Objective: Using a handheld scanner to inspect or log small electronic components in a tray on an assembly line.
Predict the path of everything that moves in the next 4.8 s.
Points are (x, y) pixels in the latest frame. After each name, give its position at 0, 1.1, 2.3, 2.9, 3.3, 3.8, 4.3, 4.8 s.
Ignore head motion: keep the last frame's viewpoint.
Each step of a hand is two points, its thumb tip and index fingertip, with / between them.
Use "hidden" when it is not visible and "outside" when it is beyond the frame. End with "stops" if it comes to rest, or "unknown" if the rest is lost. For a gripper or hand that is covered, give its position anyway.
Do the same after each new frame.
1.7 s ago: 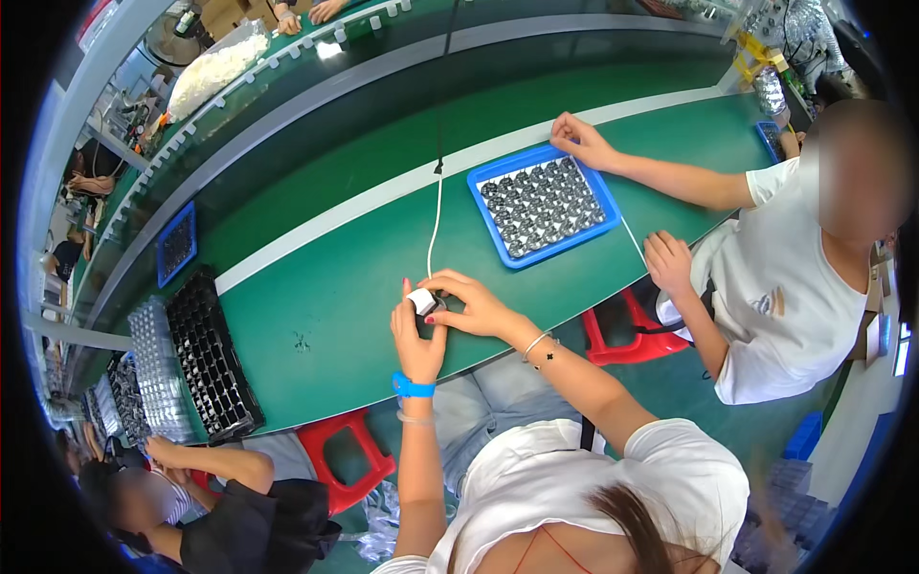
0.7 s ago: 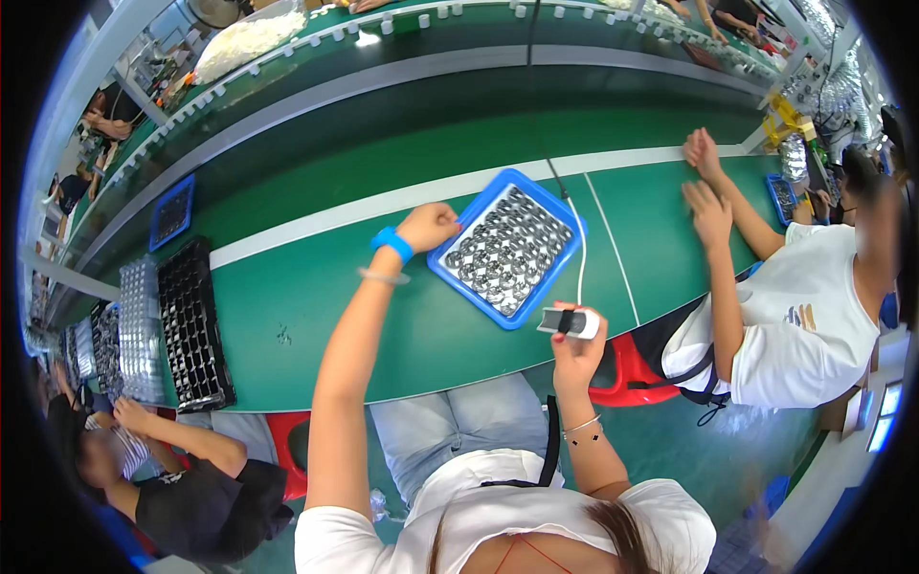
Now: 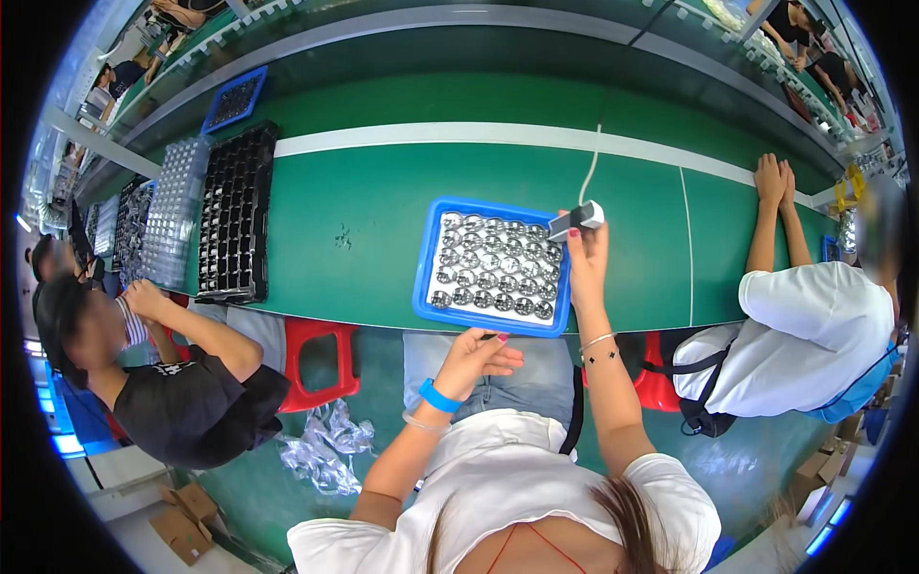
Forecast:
white corded handheld scanner: (577, 220) (573, 232) (595, 263) (594, 268) (582, 297) (601, 296) (561, 324) (569, 316)
left hand: (501, 337)/(507, 334) (547, 243)/(545, 238) (543, 275)/(536, 269) (539, 287)/(535, 280) (540, 308)/(537, 299) (541, 310)/(537, 302) (539, 331)/(536, 324) (517, 328)/(517, 321)
right hand: (569, 229)/(580, 209) (566, 246)/(578, 219) (591, 273)/(604, 247) (587, 283)/(598, 257) (574, 312)/(584, 283) (597, 310)/(608, 284) (564, 338)/(571, 310) (565, 331)/(573, 303)

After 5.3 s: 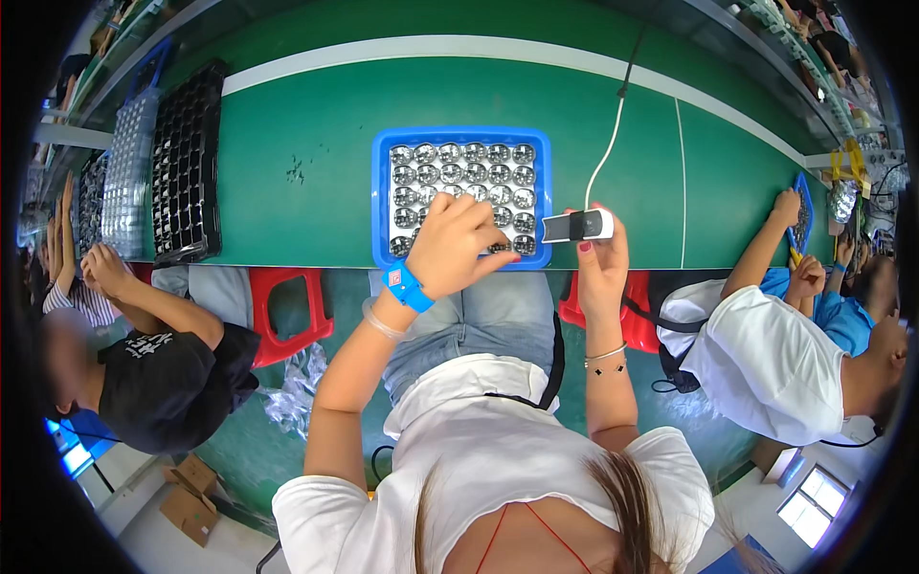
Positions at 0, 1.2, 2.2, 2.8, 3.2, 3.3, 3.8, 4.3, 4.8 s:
white corded handheld scanner: (580, 225) (539, 202) (563, 164) (534, 151) (567, 141) (549, 149) (593, 141) (519, 156) (569, 156)
left hand: (505, 253)/(500, 244) (509, 214)/(504, 210) (505, 187)/(501, 182) (505, 165)/(502, 161) (503, 166)/(500, 162) (511, 168)/(510, 162) (501, 166)/(497, 158) (485, 170)/(484, 163) (477, 167)/(475, 159)
right hand: (578, 239)/(591, 203) (545, 216)/(547, 182) (561, 180)/(569, 150) (537, 166)/(541, 135) (566, 157)/(575, 128) (551, 164)/(559, 132) (595, 155)/(602, 130) (525, 172)/(527, 140) (569, 173)/(582, 142)

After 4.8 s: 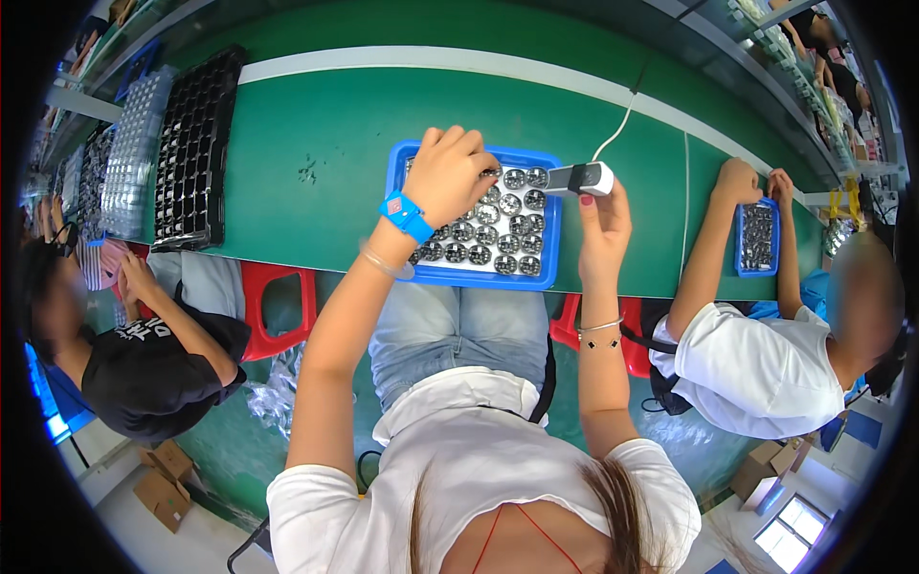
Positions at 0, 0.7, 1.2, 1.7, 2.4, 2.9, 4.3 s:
white corded handheld scanner: (582, 179) (552, 193) (560, 222) (532, 222) (552, 239) (521, 249) (543, 258)
left hand: (490, 181)/(489, 173) (495, 207)/(496, 200) (490, 224)/(484, 215) (494, 235)/(493, 224) (488, 232)/(485, 221) (494, 255)/(491, 248) (457, 266)/(459, 258)
right hand: (581, 196)/(594, 167) (555, 208)/(564, 180) (558, 236)/(570, 205) (530, 237)/(537, 207) (551, 253)/(561, 223) (525, 260)/(530, 231) (544, 271)/(556, 240)

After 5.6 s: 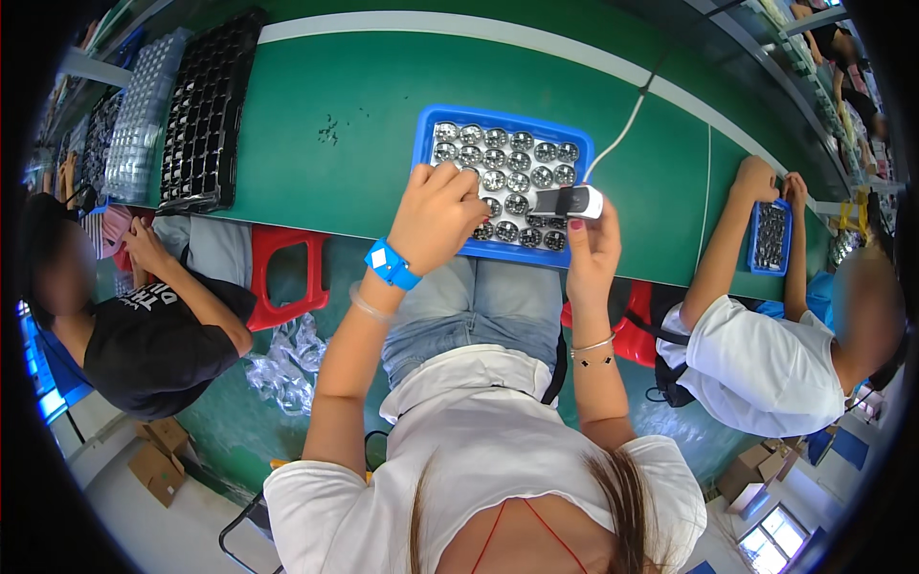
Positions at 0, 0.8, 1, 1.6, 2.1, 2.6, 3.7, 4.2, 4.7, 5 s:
white corded handheld scanner: (570, 202) (567, 172) (573, 164) (548, 155) (550, 137) (548, 133) (525, 134) (542, 153) (529, 157) (550, 172)
left hand: (488, 218)/(487, 213) (497, 197)/(494, 189) (497, 188)/(491, 179) (504, 174)/(496, 168) (503, 153)/(496, 143) (506, 148)/(498, 144) (488, 150)/(486, 143) (472, 166)/(468, 157) (478, 171)/(479, 161) (474, 174)/(473, 163)
right hand: (566, 219)/(577, 187) (563, 191)/(574, 160) (575, 181)/(585, 150) (552, 171)/(560, 143) (552, 154)/(558, 125) (553, 149)/(561, 120) (518, 154)/(529, 122) (533, 171)/(549, 138) (522, 176)/(540, 144) (540, 191)/(560, 159)

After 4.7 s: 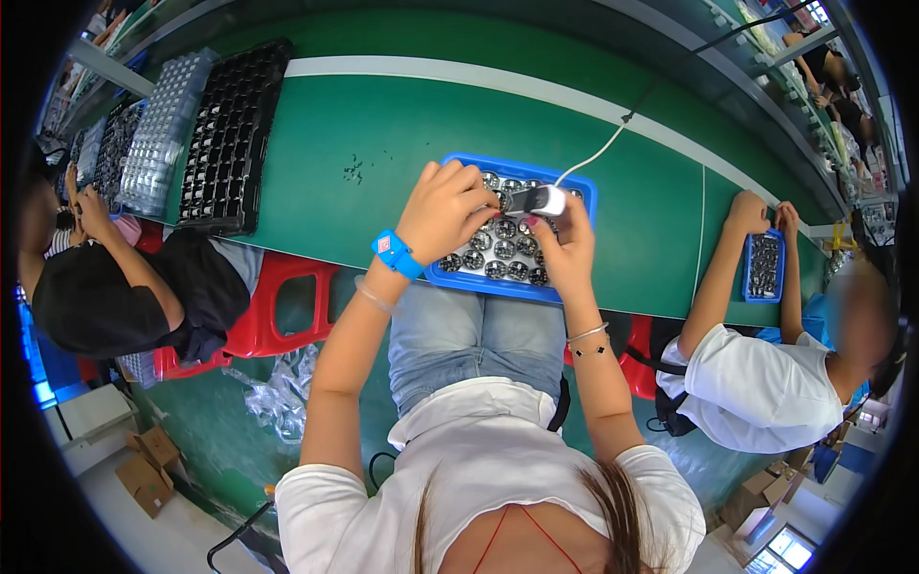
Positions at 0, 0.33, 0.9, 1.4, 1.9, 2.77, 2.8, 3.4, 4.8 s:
white corded handheld scanner: (537, 201) (557, 215) (528, 227) (553, 236) (530, 249) (563, 248) (560, 251) (521, 267) (489, 238)
left hand: (491, 213)/(492, 204) (487, 215)/(486, 206) (496, 239)/(497, 229) (479, 238)/(481, 227) (483, 256)/(482, 248) (477, 257)/(472, 250) (474, 259)/(470, 252) (477, 279)/(478, 271) (461, 248)/(462, 239)
right hand: (531, 218)/(547, 189) (547, 232)/(565, 203) (524, 244)/(532, 212) (539, 253)/(559, 223) (523, 264)/(537, 235) (553, 263)/(574, 235) (549, 266)/(569, 237) (512, 285)/(520, 256) (495, 255)/(496, 223)

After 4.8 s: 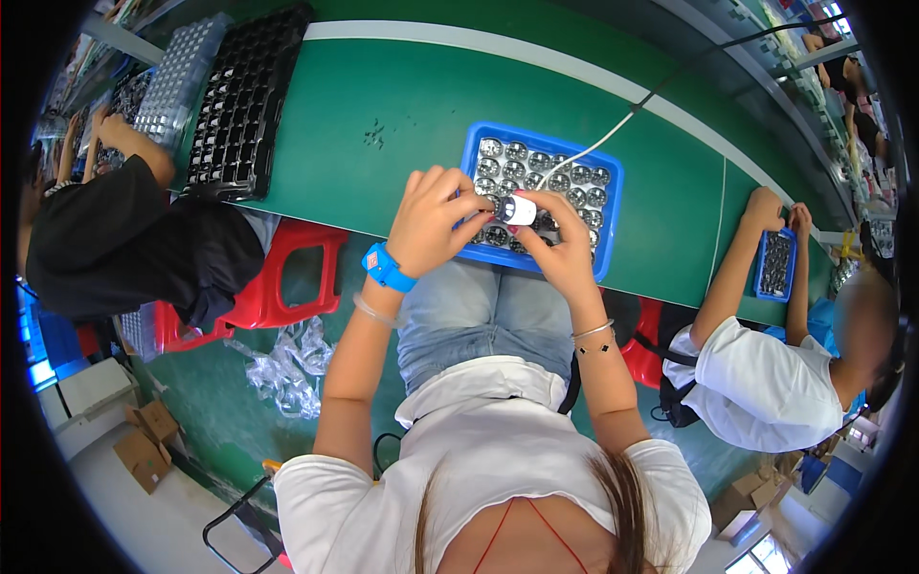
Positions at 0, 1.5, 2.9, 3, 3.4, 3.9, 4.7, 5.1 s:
white corded handheld scanner: (514, 211) (520, 184) (602, 157) (637, 177) (657, 243) (635, 256) (618, 275) (621, 283)
blue tray of round components: (538, 201) (538, 201) (538, 201) (538, 201) (540, 180) (575, 39) outside outside
blue tray of round components: (777, 264) (777, 264) (777, 264) (777, 264) (777, 264) (777, 264) (665, 182) (627, 169)
left hand: (485, 220)/(487, 210) (487, 201)/(485, 190) (480, 186)/(485, 163) (492, 206)/(489, 158) (522, 246)/(514, 164) (555, 72)/(549, 10) (675, 126)/(676, 123) (592, 128)/(590, 125)
right hand: (519, 229)/(522, 196) (523, 202)/(527, 168) (595, 175)/(607, 154) (632, 192)/(645, 175) (650, 250)/(668, 241) (627, 262)/(649, 251) (608, 276)/(635, 271) (613, 289)/(636, 276)

